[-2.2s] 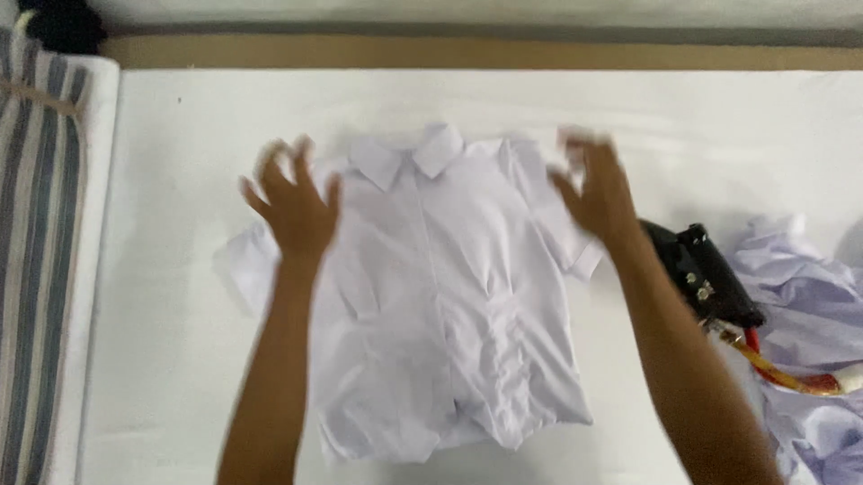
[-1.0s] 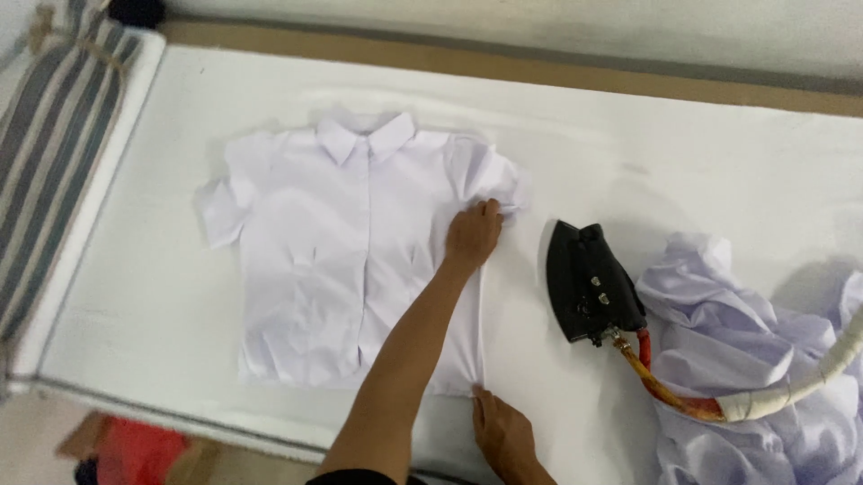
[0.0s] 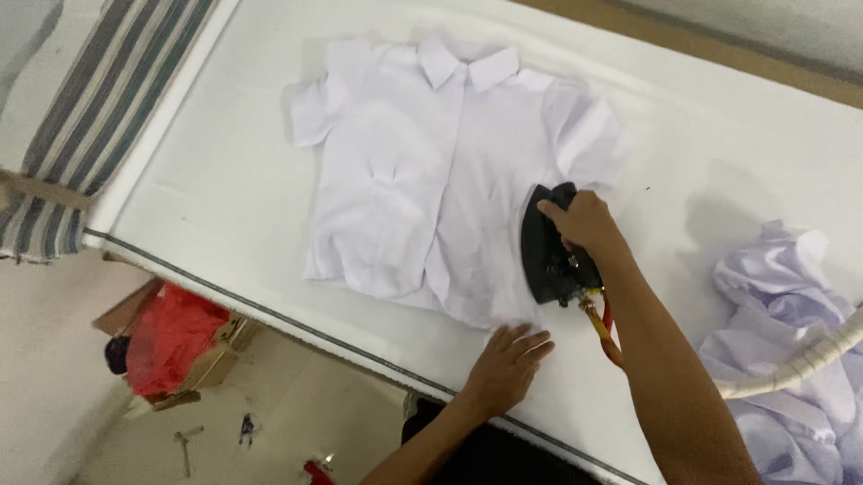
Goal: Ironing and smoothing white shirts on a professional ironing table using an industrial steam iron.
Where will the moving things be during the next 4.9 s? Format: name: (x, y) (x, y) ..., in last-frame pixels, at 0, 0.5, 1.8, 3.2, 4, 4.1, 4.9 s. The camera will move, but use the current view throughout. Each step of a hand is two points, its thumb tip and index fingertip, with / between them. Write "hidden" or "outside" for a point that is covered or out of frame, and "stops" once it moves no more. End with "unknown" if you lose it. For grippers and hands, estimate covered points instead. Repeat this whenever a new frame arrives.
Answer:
black steam iron: (556, 247) (532, 331) (454, 341) (484, 248) (497, 269) (497, 269) (439, 209)
white short-sleeved shirt: (442, 189) (444, 190) (438, 194) (424, 182) (421, 181) (430, 183) (437, 185)
left hand: (533, 361)/(548, 342) (393, 291)/(392, 273) (404, 280)/(379, 280) (410, 283)/(404, 270) (398, 291)/(407, 272) (402, 300)/(413, 286) (401, 302)/(415, 296)
right hand: (536, 208)/(569, 218) (503, 312)/(538, 319) (418, 318)/(447, 323) (479, 206)/(500, 227) (394, 313)/(402, 302) (401, 317)/(405, 314) (422, 169)/(455, 183)

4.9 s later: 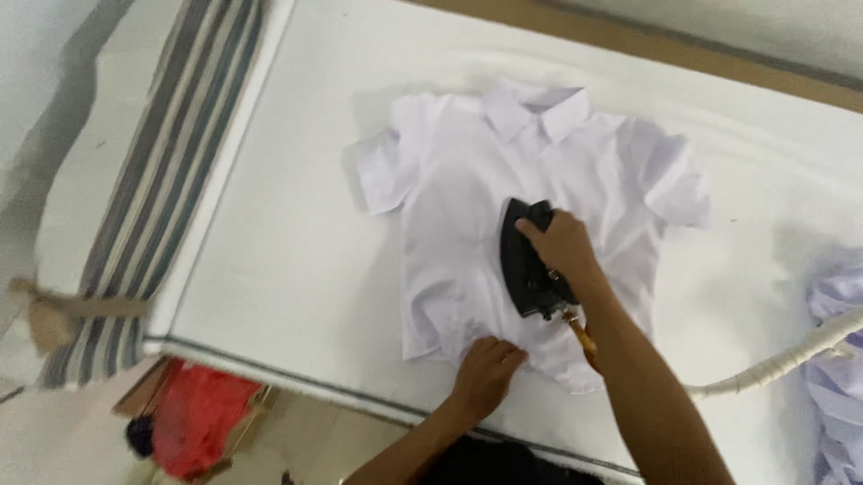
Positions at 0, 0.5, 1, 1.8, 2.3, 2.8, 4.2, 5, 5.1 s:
black steam iron: (534, 259) (518, 320) (496, 365) (425, 365) (418, 354) (406, 249) (459, 279) (502, 335) (528, 319)
white short-sleeved shirt: (531, 236) (516, 228) (511, 253) (525, 244) (519, 225) (525, 229) stops
left hand: (505, 359)/(522, 352) (431, 340)/(405, 341) (394, 344)/(376, 341) (363, 299)/(356, 302) (399, 179)/(389, 178) (381, 316)/(379, 304) (479, 203)/(490, 192) (502, 231)/(509, 216) (515, 239)/(521, 227)
right hand: (518, 222)/(547, 230) (498, 294)/(521, 303) (467, 373)/(498, 361) (379, 367)/(408, 359) (384, 351)/(416, 336) (387, 216)/(410, 225) (447, 241)/(465, 260) (485, 304)/(508, 314) (510, 286)/(527, 310)

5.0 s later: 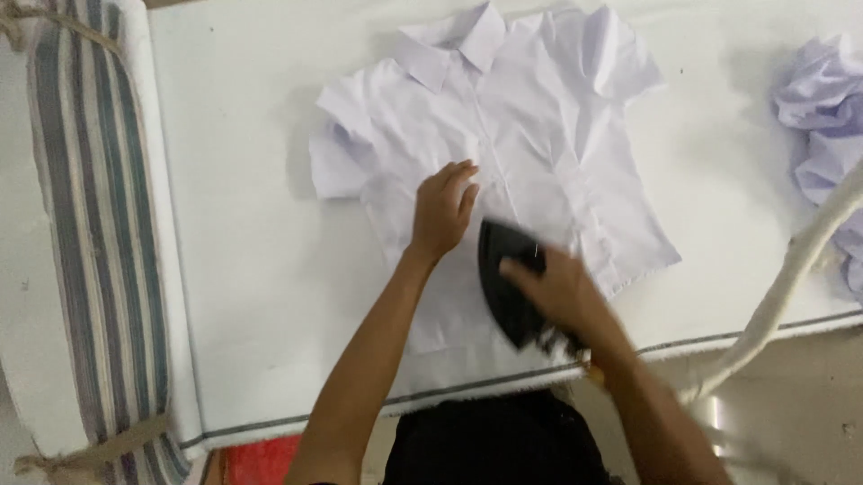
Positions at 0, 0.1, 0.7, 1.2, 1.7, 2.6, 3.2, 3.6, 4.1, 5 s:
black steam iron: (520, 284) (540, 258) (619, 197) (652, 289) (739, 193) (773, 150) stops
white short-sleeved shirt: (496, 175) (496, 175) (496, 175) (496, 175) (484, 184) (516, 332) (490, 341) (542, 420) outside outside
left hand: (476, 185)/(476, 167) (492, 187)/(492, 172) (554, 258)/(548, 245) (554, 302)/(548, 289) (423, 299)/(393, 295) (425, 434)/(409, 438) (440, 271)/(436, 268) (639, 367)/(646, 361) outside (638, 311)/(657, 282)
right hand: (492, 262)/(517, 262) (508, 235)/(533, 250) (572, 191)/(590, 197) (601, 302)/(600, 280) (705, 164)/(723, 166) (659, 355)/(667, 358) (632, 358)/(644, 353) outside outside outside

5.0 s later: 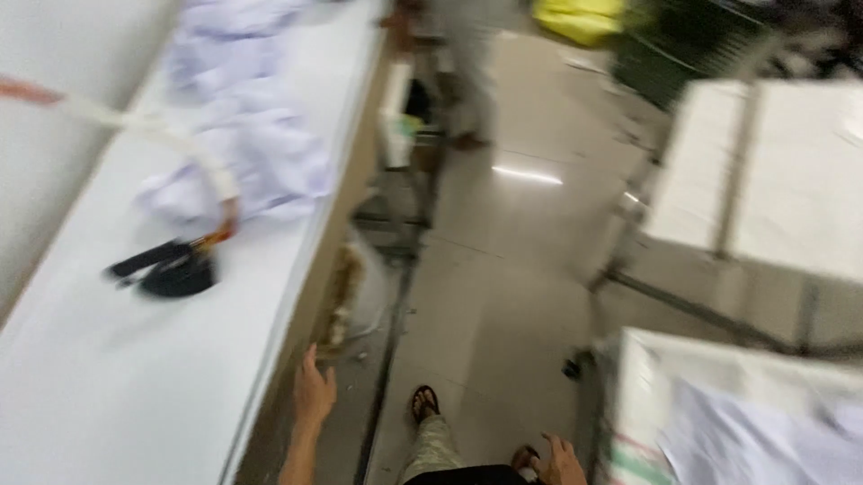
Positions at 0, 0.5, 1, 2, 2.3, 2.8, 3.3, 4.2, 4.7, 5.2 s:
black steam iron: (169, 268) (169, 268) (168, 276) (110, 362) stops
white short-sleeved shirt: hidden (298, 160) (300, 152) (274, 252) (218, 404) (165, 483) outside (270, 412) (240, 303) (325, 357)
left hand: (334, 374)/(316, 351) (288, 346)/(275, 334) (223, 252)/(206, 239) (244, 326)/(255, 324) (183, 478)/(194, 479) (205, 481)/outside outside (235, 414)/(241, 396) (246, 384)/(203, 366) (307, 442)/(320, 426)
right hand: (527, 465)/(544, 435) (350, 297)/(352, 286) (279, 204)/(278, 205) (289, 390)/(285, 401) (261, 279)/(246, 253) (220, 416)/(222, 399) (240, 354)/(222, 341) (290, 301)/(322, 299) (302, 367)/(282, 370) (366, 374)/(368, 372)

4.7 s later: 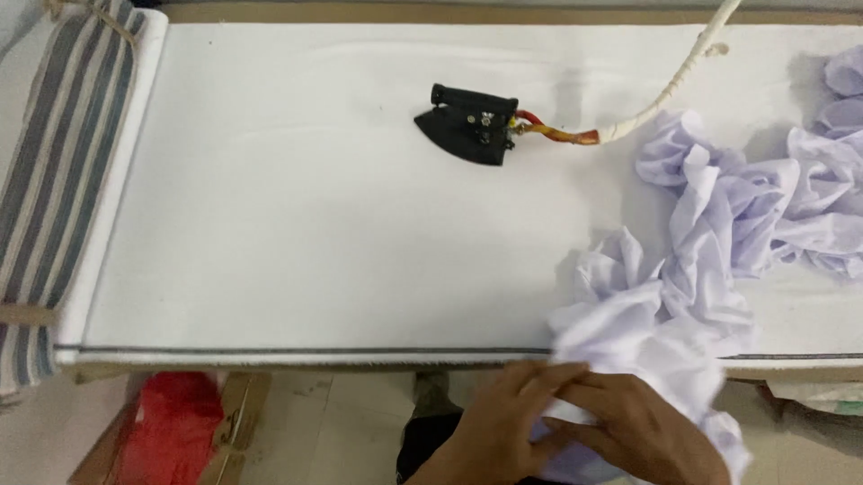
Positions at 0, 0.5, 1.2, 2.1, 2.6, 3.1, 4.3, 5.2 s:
white short-sleeved shirt: (641, 357) (558, 414) (479, 436) (472, 422) (474, 430) (453, 430) (471, 419) (355, 310)
left hand: (569, 435)/(572, 363) (483, 446)/(493, 439) (381, 443)/(421, 420) (420, 416)/(430, 431) (462, 422)/(453, 415) (449, 431)/(436, 432) (449, 418)/(449, 392) (277, 202)/(266, 219)
right hand: (566, 433)/(554, 401) (542, 449)/(544, 449) (466, 466)/(460, 430) (521, 398)/(496, 386) (500, 414)/(482, 403) (477, 405)/(484, 400) (502, 403)/(507, 368) (513, 259)/(516, 253)

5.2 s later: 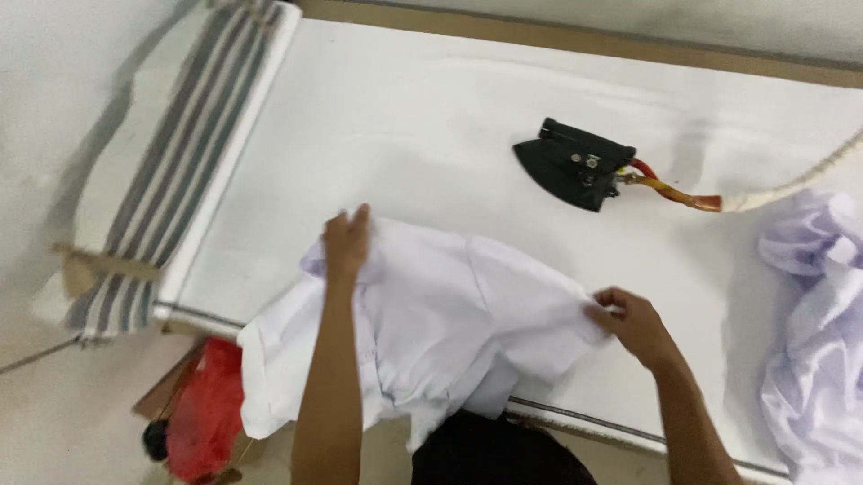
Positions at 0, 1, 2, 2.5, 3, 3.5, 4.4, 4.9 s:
black steam iron: (574, 164) (574, 164) (574, 164) (574, 164) (559, 173) (572, 281) (440, 211) (568, 323)
white short-sleeved shirt: (418, 330) (424, 305) (426, 306) (427, 296) (433, 296) (405, 291) (398, 287) (420, 299)
left hand: (366, 210)/(350, 222) (392, 202)/(385, 215) (581, 316)/(593, 276) (555, 354)/(567, 347) (544, 337)/(549, 332) (480, 285)/(477, 272) (386, 195)/(368, 173) (481, 220)/(470, 186)
right hand: (591, 314)/(595, 307) (559, 316)/(590, 292) (563, 348)/(573, 345) (593, 256)/(596, 262) (557, 164)/(570, 164) (551, 286)/(581, 285) (407, 195)/(433, 197) (541, 313)/(567, 314)

